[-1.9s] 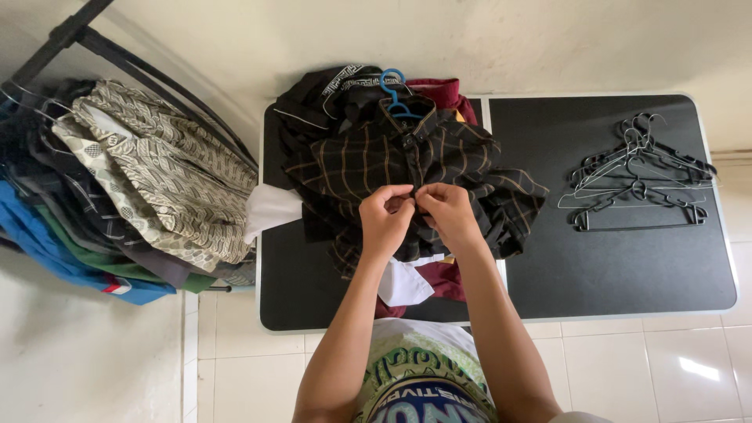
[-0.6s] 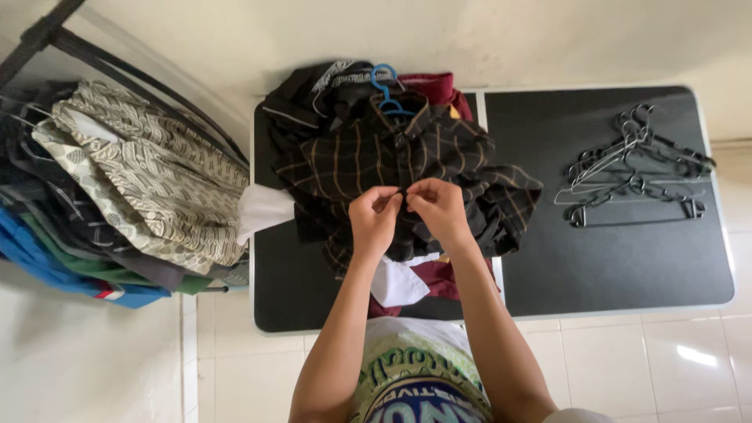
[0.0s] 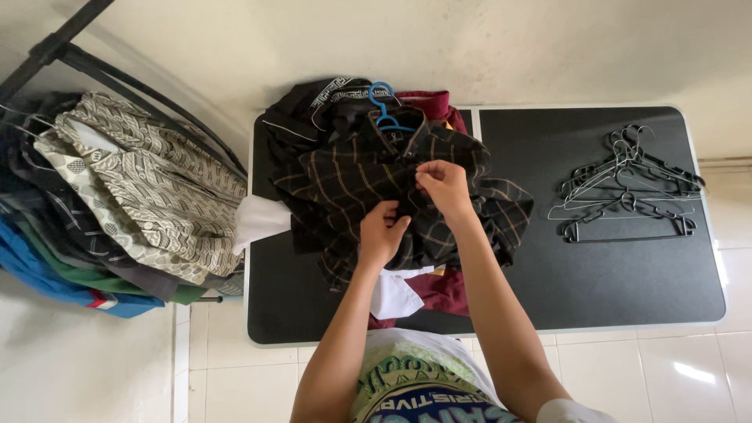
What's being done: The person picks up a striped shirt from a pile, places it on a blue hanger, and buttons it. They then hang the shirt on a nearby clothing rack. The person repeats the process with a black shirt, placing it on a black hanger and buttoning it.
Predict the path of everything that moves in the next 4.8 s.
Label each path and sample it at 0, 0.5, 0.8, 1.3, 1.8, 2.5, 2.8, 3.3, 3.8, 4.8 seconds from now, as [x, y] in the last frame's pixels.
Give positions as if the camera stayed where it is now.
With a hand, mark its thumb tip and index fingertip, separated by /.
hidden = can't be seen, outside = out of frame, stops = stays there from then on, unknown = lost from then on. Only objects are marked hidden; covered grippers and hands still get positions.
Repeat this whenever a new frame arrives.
left hand: [407, 216]/[397, 202] [373, 207]/[372, 200] [360, 156]/[359, 145] [371, 160]/[367, 151] [363, 194]/[362, 179] [396, 225]/[391, 210] [388, 234]/[383, 226] [369, 201]/[366, 198] [357, 218]/[354, 218] [379, 180]/[374, 174]
right hand: [418, 174]/[417, 173] [437, 224]/[443, 216] [463, 169]/[468, 163] [438, 181]/[444, 178] [404, 217]/[408, 226] [400, 205]/[399, 207] [415, 177]/[416, 175] [420, 149]/[420, 137] [432, 247]/[437, 234] [421, 194]/[428, 193]

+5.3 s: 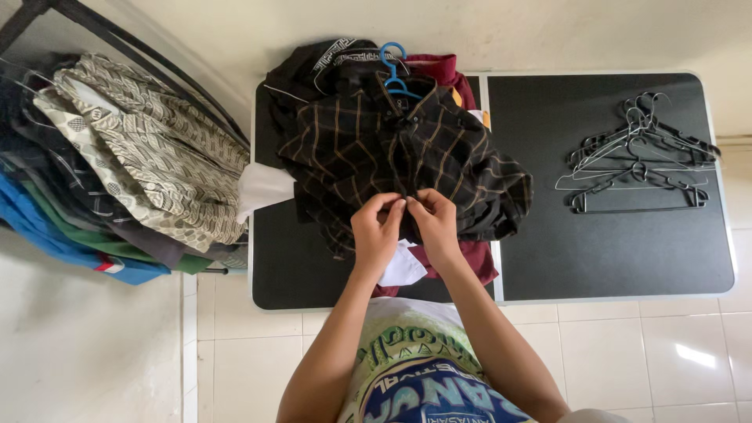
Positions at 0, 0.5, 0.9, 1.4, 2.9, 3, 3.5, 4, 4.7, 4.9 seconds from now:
black plaid shirt: [403, 165] [405, 167] [398, 172] [399, 174] [395, 171] [396, 170] [399, 165] [402, 162] [402, 170] [410, 179]
left hand: [400, 200]/[400, 197] [372, 209]/[369, 211] [347, 204]/[347, 199] [394, 206]/[395, 201] [396, 211]/[395, 206] [397, 210]/[396, 206] [396, 206]/[392, 202] [383, 208]/[383, 202] [361, 202]/[360, 199] [344, 140]/[342, 138]
right hand: [412, 199]/[409, 203] [442, 213]/[449, 204] [433, 216]/[437, 212] [407, 210]/[408, 206] [407, 210]/[406, 208] [407, 210]/[406, 208] [413, 182]/[412, 182] [431, 176]/[432, 176] [467, 203]/[472, 199] [483, 138]/[493, 136]

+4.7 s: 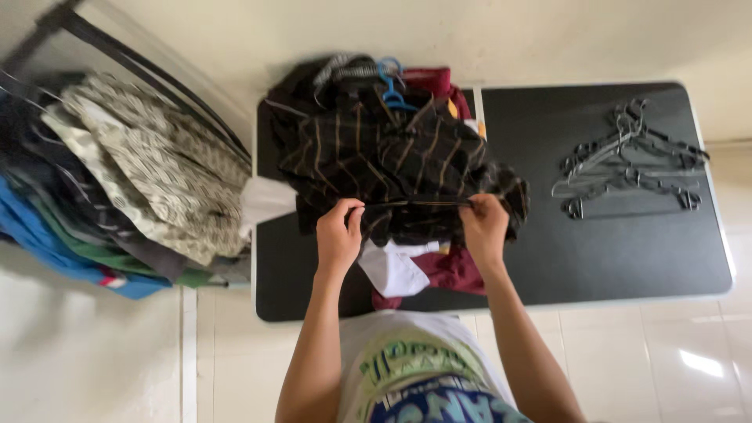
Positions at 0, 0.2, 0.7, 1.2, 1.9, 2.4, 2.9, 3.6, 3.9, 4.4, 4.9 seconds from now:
black plaid shirt: [399, 174] [408, 182] [413, 168] [405, 175] [399, 182] [396, 175] stops
left hand: [361, 205]/[360, 202] [344, 144]/[342, 143] [409, 148]/[409, 145] [408, 197]/[412, 188] [400, 214]/[399, 206] [403, 215]/[404, 207] [409, 201]/[409, 194] [408, 198]/[408, 192] [421, 205]/[410, 193] [414, 199]/[412, 189] [411, 198]/[408, 192]
right hand: [464, 204]/[469, 201] [478, 141]/[487, 138] [443, 161]/[452, 161] [433, 190]/[429, 200] [412, 211]/[412, 208] [414, 212]/[415, 207] [419, 203]/[420, 198] [421, 193]/[419, 195] [420, 192]/[420, 192] [423, 190]/[422, 187] [421, 198]/[419, 194]

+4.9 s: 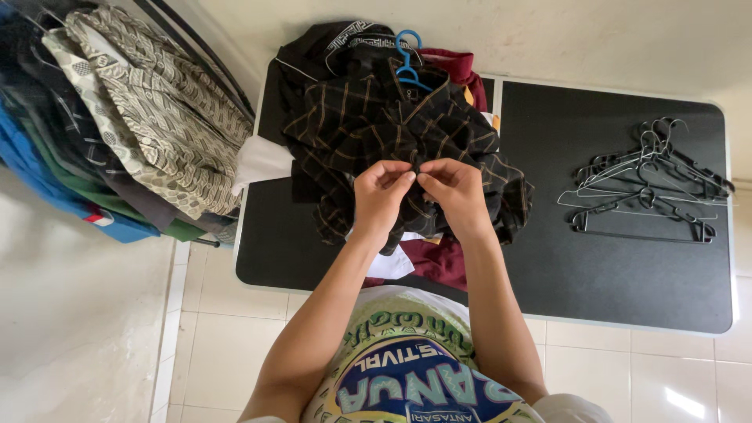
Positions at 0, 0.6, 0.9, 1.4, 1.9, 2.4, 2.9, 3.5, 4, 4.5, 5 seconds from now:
left hand: [412, 175]/[411, 168] [417, 177]/[415, 163] [412, 177]/[414, 167] [412, 178]/[408, 173] [416, 182]/[414, 177] [415, 175]/[413, 178] [404, 192]/[401, 185] [390, 181]/[386, 174] [398, 136]/[392, 121] [401, 162]/[400, 149] [403, 168]/[403, 164]
right hand: [422, 175]/[422, 171] [425, 175]/[425, 170] [422, 178]/[425, 171] [422, 179]/[423, 171] [425, 180]/[425, 172] [425, 181]/[427, 177] [435, 150]/[435, 147] [423, 207]/[429, 197] [428, 136]/[433, 134] [415, 160]/[412, 158] [412, 173]/[416, 170]

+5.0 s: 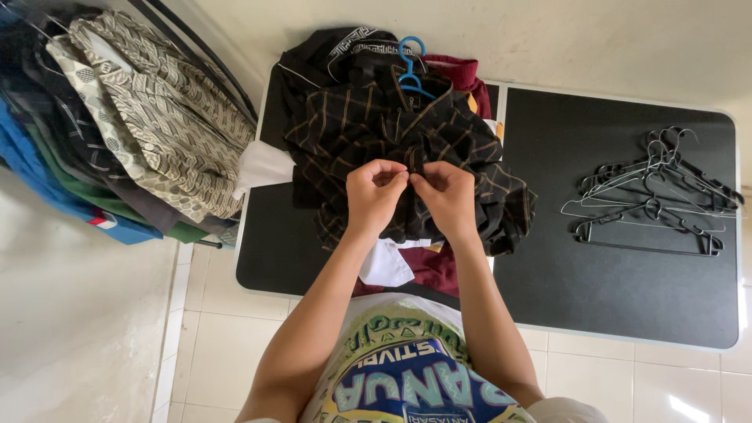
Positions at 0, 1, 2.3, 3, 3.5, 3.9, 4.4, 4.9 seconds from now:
black plaid shirt: [409, 157] [411, 155] [416, 155] [412, 156] [410, 158] [412, 161] [411, 158] [411, 172]
blue plastic hanger: [411, 68] [411, 68] [411, 68] [411, 68] [411, 68] [411, 68] [420, 60] [408, 85]
left hand: [405, 172]/[405, 168] [412, 177]/[407, 162] [415, 188]/[414, 175] [404, 182]/[405, 182] [375, 202]/[372, 198] [366, 154]/[368, 152] [372, 105]/[367, 84] [367, 142]/[359, 130]
right hand: [413, 177]/[418, 174] [422, 179]/[420, 180] [424, 182]/[421, 185] [417, 185]/[416, 182] [426, 182]/[423, 181] [456, 148]/[454, 146] [456, 119]/[465, 107] [448, 146]/[465, 119]

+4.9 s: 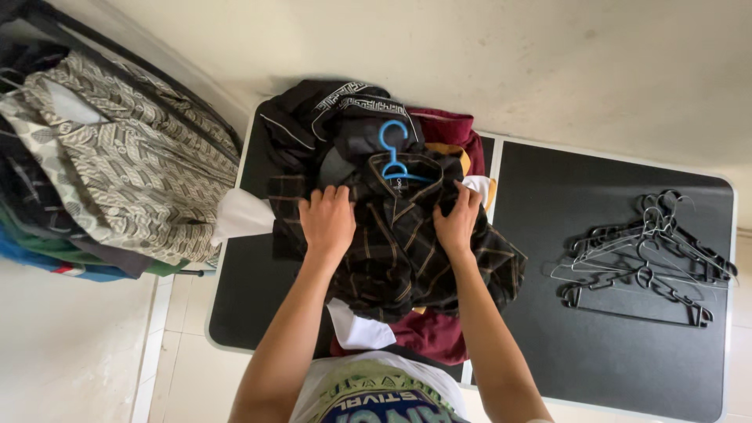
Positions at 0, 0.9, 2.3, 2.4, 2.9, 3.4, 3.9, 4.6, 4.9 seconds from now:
black plaid shirt: [396, 237] [399, 302] outside outside outside outside outside outside outside
blue plastic hanger: [395, 154] [413, 241] outside outside outside outside outside outside outside
left hand: [350, 205]/[342, 193] [344, 273]/[326, 255] outside outside outside outside outside outside outside
right hand: [438, 208]/[456, 183] [475, 257]/[482, 250] [392, 411]/[406, 393] [377, 401]/[390, 384] [347, 408]/[357, 395] outside outside outside outside

